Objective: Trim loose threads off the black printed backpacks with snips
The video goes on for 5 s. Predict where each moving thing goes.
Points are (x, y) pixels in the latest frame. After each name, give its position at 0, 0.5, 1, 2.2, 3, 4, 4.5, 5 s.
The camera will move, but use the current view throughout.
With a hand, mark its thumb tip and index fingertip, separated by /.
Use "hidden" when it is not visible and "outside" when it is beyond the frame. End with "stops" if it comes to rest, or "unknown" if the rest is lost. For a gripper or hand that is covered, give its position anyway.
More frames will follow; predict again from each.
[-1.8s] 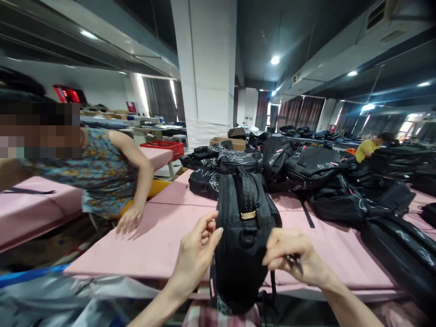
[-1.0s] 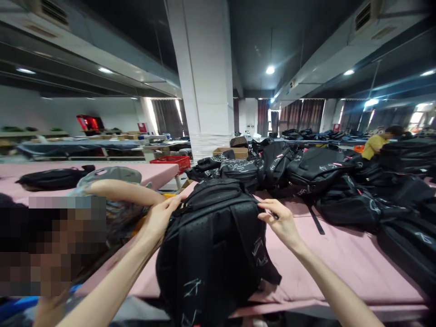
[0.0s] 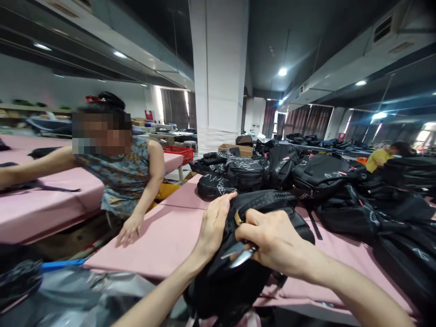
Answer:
black printed backpack: (244, 259) (243, 259) (251, 242) (240, 240) (236, 241) (241, 237) (240, 233) (241, 233)
small metal thread snips: (240, 254) (281, 237) (301, 209) (281, 184) (244, 196) (254, 176) (262, 178) (294, 217)
left hand: (226, 201)/(235, 195) (256, 215)/(252, 204) (236, 209)/(236, 197) (259, 240)/(250, 205) (261, 254)/(249, 224) (239, 211)/(243, 195) (232, 190)/(232, 192) (233, 178)/(233, 178)
right hand: (241, 246)/(241, 244) (289, 234)/(269, 216) (302, 213)/(299, 210) (265, 185)/(265, 194) (239, 202)/(236, 204) (241, 180)/(247, 186) (251, 185)/(251, 192) (282, 215)/(288, 227)

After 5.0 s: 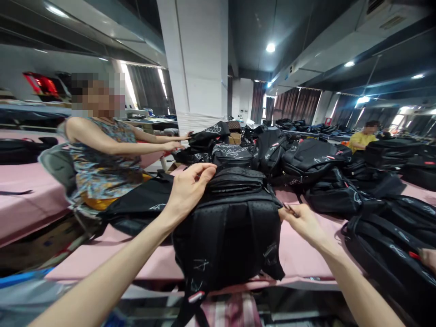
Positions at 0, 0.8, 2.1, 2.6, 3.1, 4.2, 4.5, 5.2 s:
black printed backpack: (228, 232) (239, 233) (236, 278) (233, 279) (233, 278) (229, 281) (226, 281) (223, 280)
small metal thread snips: (287, 208) hidden (262, 254) (233, 261) (240, 267) (225, 249) (217, 249) (214, 250)
left hand: (215, 169)/(216, 169) (235, 207)/(242, 206) (226, 272)/(230, 272) (231, 281)/(230, 273) (228, 276)/(229, 270) (199, 285)/(204, 279) (194, 282)/(202, 276) (194, 279)/(202, 273)

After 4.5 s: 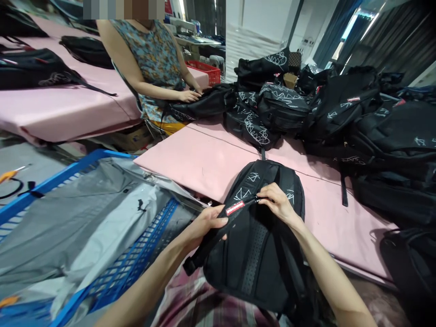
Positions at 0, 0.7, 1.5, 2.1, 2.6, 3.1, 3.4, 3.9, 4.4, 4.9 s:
small metal thread snips: (253, 201) (251, 200) (250, 208) (259, 212) (255, 217) (263, 203) (262, 203) (261, 204) stops
left hand: (231, 222)/(236, 217) (231, 219)/(237, 215) (244, 224)/(249, 214) (250, 230)/(253, 214) (251, 232)/(254, 216) (239, 231)/(247, 217) (237, 229)/(246, 216) (240, 231)/(246, 220) stops
right hand: (260, 202)/(257, 198) (256, 201)/(253, 197) (254, 211)/(250, 206) (266, 215)/(261, 209) (259, 220)/(255, 215) (267, 203)/(263, 201) (267, 202)/(263, 200) (266, 203)/(262, 200) stops

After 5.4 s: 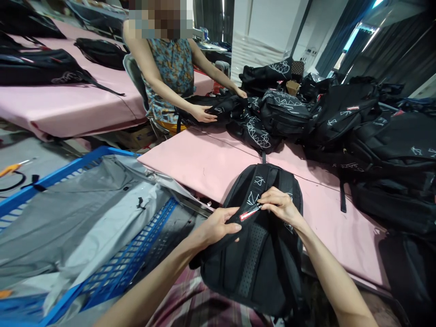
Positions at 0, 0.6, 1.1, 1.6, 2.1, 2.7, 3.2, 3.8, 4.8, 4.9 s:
small metal thread snips: (255, 208) (259, 205) (258, 206) (253, 210) (267, 201) (258, 205) (252, 232) (257, 234) (315, 286) (315, 286)
left hand: (243, 230)/(249, 221) (244, 231)/(248, 223) (244, 230)/(248, 222) (246, 231)/(250, 223) (244, 230)/(248, 221) (237, 224)/(241, 222) (245, 238)/(251, 220) (251, 240)/(255, 224) (221, 242)/(232, 251) (221, 242)/(232, 252)
right hand: (261, 208)/(256, 203) (265, 206)/(261, 202) (263, 205)/(259, 202) (257, 213)/(252, 209) (274, 202)/(270, 198) (264, 207)/(261, 204) (261, 234)/(258, 228) (264, 239)/(260, 233) (301, 281)/(297, 281) (302, 281)/(300, 284)

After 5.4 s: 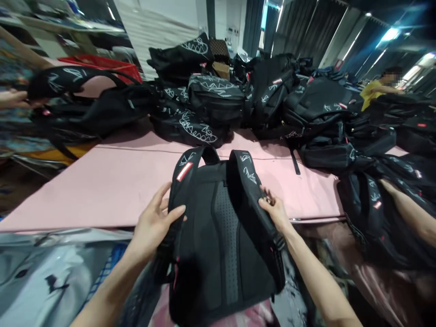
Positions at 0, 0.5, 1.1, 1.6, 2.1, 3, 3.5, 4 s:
black printed backpack: (225, 236) (229, 199) (227, 198) (227, 217) (227, 213) (229, 199) (236, 203) (237, 213)
small metal thread snips: (268, 198) (270, 172) (262, 172) (279, 173) (280, 173) (294, 185) (305, 193) (307, 198)
right hand: (261, 202)/(261, 188) (263, 174)/(261, 170) (254, 172)/(257, 164) (272, 175)/(263, 177) (273, 176)/(265, 175) (285, 184)/(283, 191) (291, 195)/(289, 198) (294, 201)/(292, 205)

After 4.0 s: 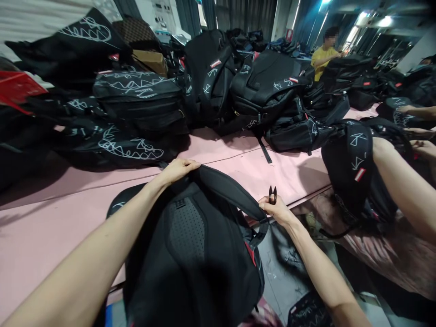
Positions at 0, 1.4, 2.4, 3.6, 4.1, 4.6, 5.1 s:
black printed backpack: (191, 247) (194, 255) (193, 252) (193, 247) (193, 252) (194, 254) (196, 254)
small metal thread snips: (272, 195) (220, 232) (207, 229) (204, 192) hidden hidden hidden
right hand: (259, 205)/(259, 208) (204, 235)/(203, 245) (198, 223)/(208, 224) (204, 201)/(203, 188) (200, 208)/(201, 206) (200, 207)/(203, 206) (201, 205)/(204, 205)

